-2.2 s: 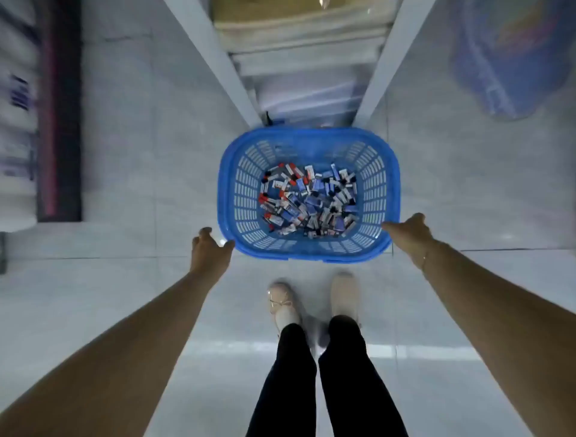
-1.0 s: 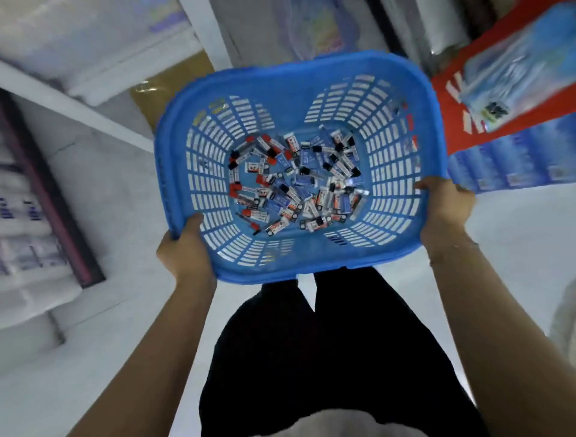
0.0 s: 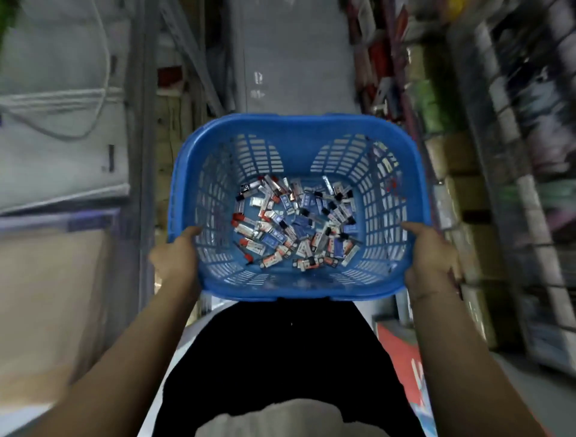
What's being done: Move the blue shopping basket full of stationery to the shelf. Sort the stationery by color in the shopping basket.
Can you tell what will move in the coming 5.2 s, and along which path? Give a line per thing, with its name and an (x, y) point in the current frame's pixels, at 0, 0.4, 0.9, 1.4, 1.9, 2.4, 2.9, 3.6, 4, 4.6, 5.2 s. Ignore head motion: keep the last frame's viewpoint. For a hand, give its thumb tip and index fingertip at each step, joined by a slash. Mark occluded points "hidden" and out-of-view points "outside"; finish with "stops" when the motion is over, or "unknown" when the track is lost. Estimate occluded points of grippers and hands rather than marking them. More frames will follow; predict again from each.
blue plastic shopping basket: (299, 209) (323, 50) outside outside outside outside outside (306, 49) (303, 68) (301, 87) (301, 87)
left hand: (200, 223)/(190, 229) (233, 62)/(228, 74) outside outside outside outside outside (341, 43)/(343, 42) (335, 61)/(336, 60) (306, 84)/(299, 97) (305, 94)/(304, 95)
right hand: (398, 222)/(405, 228) (407, 55)/(407, 67) outside outside outside outside outside (270, 54)/(266, 55) (270, 67)/(268, 70) (288, 94)/(287, 111) (289, 102)/(288, 106)

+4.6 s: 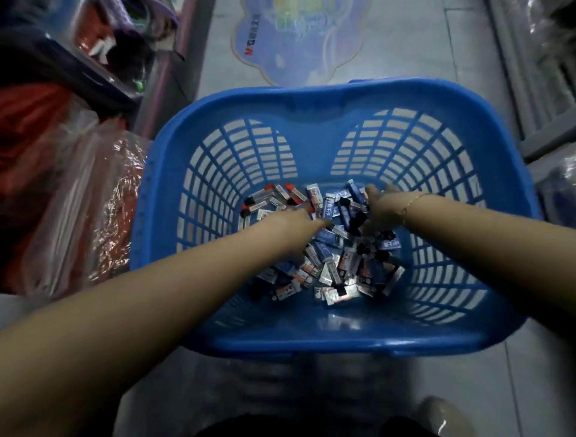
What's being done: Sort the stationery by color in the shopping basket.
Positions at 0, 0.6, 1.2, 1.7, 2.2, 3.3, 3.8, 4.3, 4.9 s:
black-capped pencil lead tube: hidden hidden hidden (379, 185) (366, 174) (269, 180) (266, 183) hidden hidden
left hand: (301, 257)/(329, 215) (307, 235)/(309, 234) (333, 236)/(339, 224) (346, 196)/(335, 196) (363, 214)/(358, 188) (256, 194)/(263, 188) (252, 219)/(266, 203) (258, 229)/(249, 208) (311, 225)/(311, 209)
right hand: (362, 230)/(369, 181) (354, 225)/(358, 219) (362, 201)/(365, 198) (365, 194)/(364, 194) (365, 184)/(366, 184) (282, 190)/(275, 193) (292, 227)/(287, 207) (313, 184)/(309, 188) (396, 208)/(387, 200)

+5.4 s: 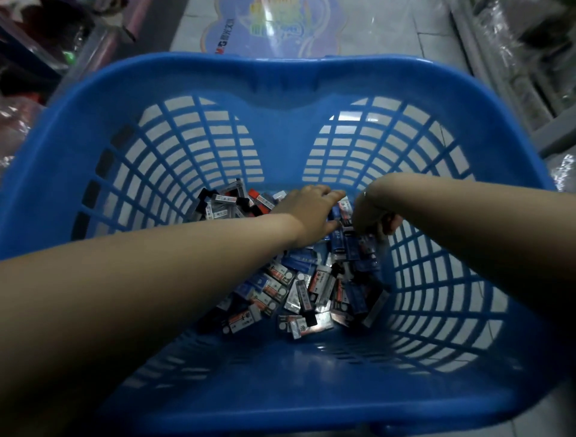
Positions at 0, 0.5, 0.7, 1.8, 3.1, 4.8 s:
left hand: (342, 220)/(344, 185) (321, 218)/(328, 194) (318, 210)/(326, 190) (248, 205)/(262, 194) (311, 229)/(316, 198) (241, 204)/(240, 199)
right hand: (361, 224)/(371, 230) (352, 223)/(352, 202) (346, 219)/(353, 202) (329, 223)/(307, 197) (317, 229)/(314, 198) (265, 225)/(274, 215)

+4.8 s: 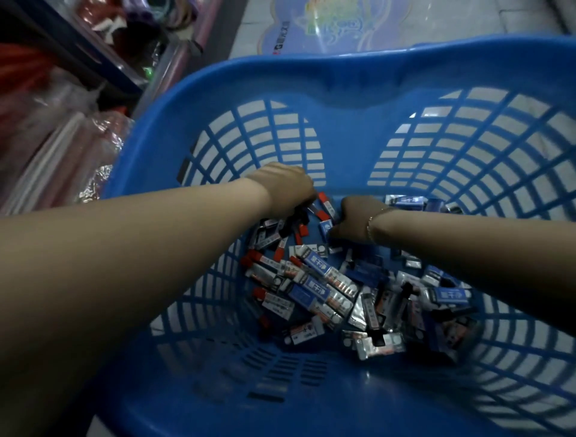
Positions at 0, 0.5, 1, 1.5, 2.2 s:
blue-sleeved eraser: (328, 231) (353, 220) (364, 235) hidden hidden
left hand: (302, 209)/(301, 203) (306, 219)/(319, 205) (315, 265)/(323, 243) (311, 282)/(319, 254) (371, 239)/(348, 230)
right hand: (327, 231)/(336, 221) (351, 227)/(348, 207) (384, 245)/(376, 222) (374, 273)/(365, 248) (403, 237)/(420, 234)

